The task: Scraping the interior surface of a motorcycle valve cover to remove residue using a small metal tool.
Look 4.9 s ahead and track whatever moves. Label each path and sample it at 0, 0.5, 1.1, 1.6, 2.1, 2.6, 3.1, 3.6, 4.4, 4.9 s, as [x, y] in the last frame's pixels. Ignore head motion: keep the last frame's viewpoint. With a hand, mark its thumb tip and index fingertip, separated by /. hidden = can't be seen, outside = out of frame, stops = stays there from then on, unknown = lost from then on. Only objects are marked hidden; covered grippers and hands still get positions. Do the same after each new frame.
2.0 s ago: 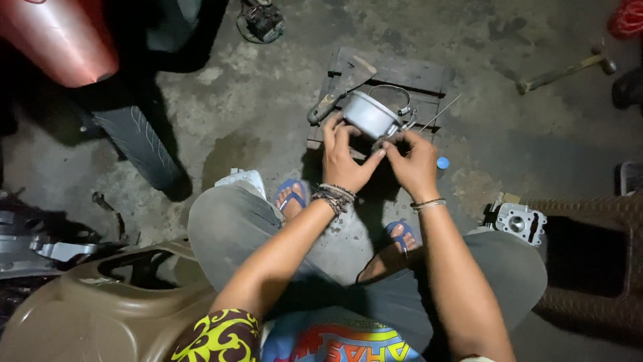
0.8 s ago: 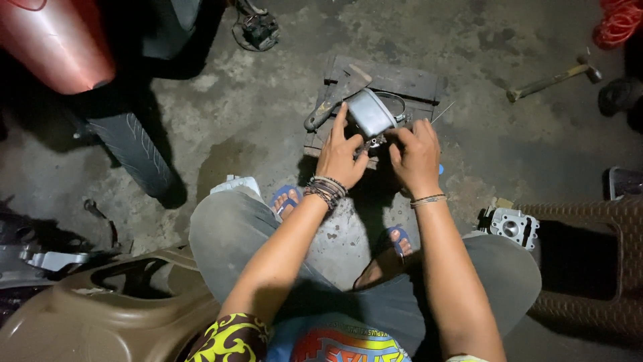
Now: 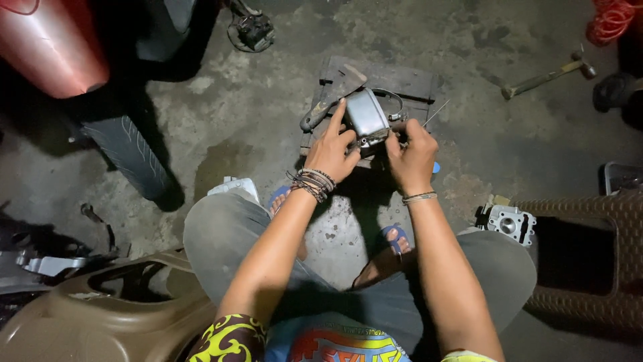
dirty brown rag strip: [375, 137] [374, 138] [375, 137] [373, 137] [366, 139] [365, 137] [350, 142] [366, 140] stops
left hand: [354, 150]/[351, 147] [354, 153]/[353, 151] [352, 151]/[348, 152] [351, 152]/[347, 154] [352, 154]/[347, 155] [350, 150]/[345, 152] [341, 148]/[342, 137] [351, 143]/[351, 141] [349, 147]/[347, 145] [346, 151]/[343, 150]
right hand: [395, 133]/[396, 133] [390, 138]/[397, 143] [391, 137]/[393, 135] [387, 133]/[391, 134] [380, 135]/[382, 128] [378, 135]/[380, 131] [376, 143]/[380, 142] [384, 140]/[382, 138] [381, 135]/[386, 133] [377, 142]/[383, 141]

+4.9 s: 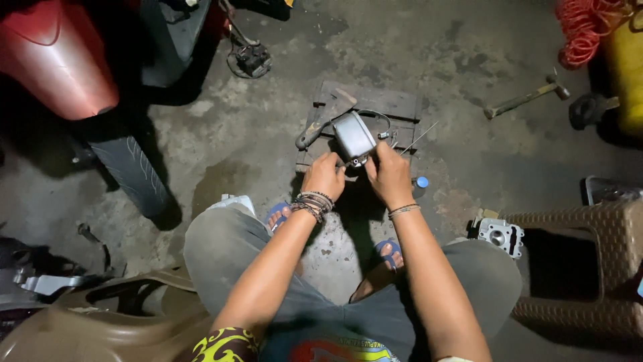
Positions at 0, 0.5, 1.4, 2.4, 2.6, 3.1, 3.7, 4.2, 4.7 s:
dirty brown rag strip: [365, 156] [367, 153] [366, 151] [363, 151] [362, 152] [368, 150] [369, 147] stops

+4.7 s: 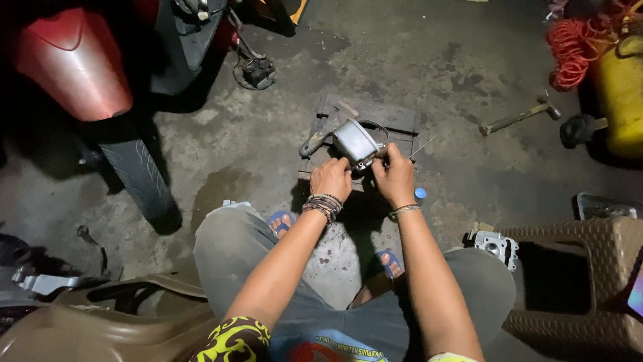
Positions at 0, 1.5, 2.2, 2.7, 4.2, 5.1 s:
right hand: [378, 163]/[382, 159] [378, 166]/[383, 161] [383, 163]/[387, 161] [380, 165]/[385, 160] [376, 168]/[381, 167] [378, 170]/[385, 173]

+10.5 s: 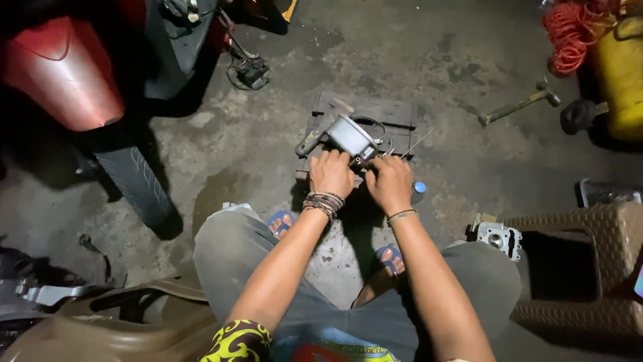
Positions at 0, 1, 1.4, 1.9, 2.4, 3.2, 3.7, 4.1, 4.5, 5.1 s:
silver valve cover: [352, 138] [352, 133] [357, 137] [356, 138] [352, 145] [377, 137] [389, 136] [386, 138] [385, 137] [347, 120]
dirty brown rag strip: [365, 166] [373, 152] [376, 143] [434, 153] [392, 154] hidden hidden hidden hidden [367, 162]
left hand: [347, 169]/[344, 168] [354, 156]/[348, 151] [353, 147]/[351, 144] [345, 158]/[353, 135] [347, 164]/[352, 127] [364, 162]/[368, 158] [354, 165]/[348, 112] [352, 148]/[354, 126] [351, 142]/[352, 130] [351, 144]/[329, 113]
right hand: [371, 174]/[371, 167] [384, 157]/[381, 149] [398, 146]/[396, 138] [457, 141]/[458, 134] [421, 143]/[421, 136] [413, 143]/[403, 140] [421, 140]/[414, 137] [416, 142]/[406, 146] [417, 143]/[405, 148] [414, 138]/[401, 129]

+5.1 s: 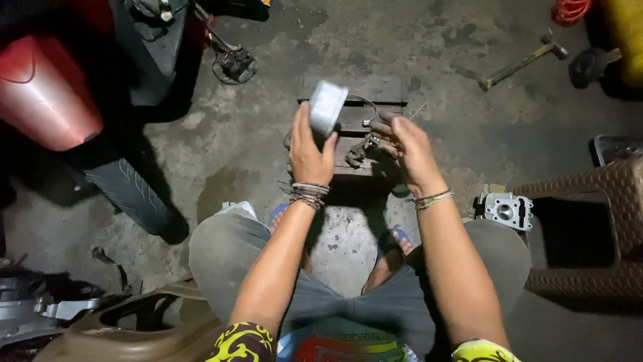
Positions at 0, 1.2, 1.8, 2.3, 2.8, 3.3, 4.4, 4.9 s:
silver valve cover: [327, 109] [438, 139] [425, 147] [391, 135] [306, 122] [306, 124] [320, 129] [320, 129]
thin metal scraping rod: [417, 111] [417, 111] [417, 111] [417, 111] [417, 111] [405, 120] [383, 161] [339, 151]
left hand: [335, 134]/[307, 104] [441, 177]/[456, 165] [414, 128]/[407, 124] [380, 120]/[369, 116] [283, 111]/[280, 118] [283, 117]/[280, 122] [302, 122]/[293, 126] [300, 123]/[294, 126]
right hand: [398, 120]/[386, 111] [455, 134]/[466, 136] [474, 130]/[462, 125] [416, 137]/[432, 106] [392, 150]/[398, 140] [387, 160]/[389, 144] [390, 154]/[385, 148] [376, 172]/[366, 173]

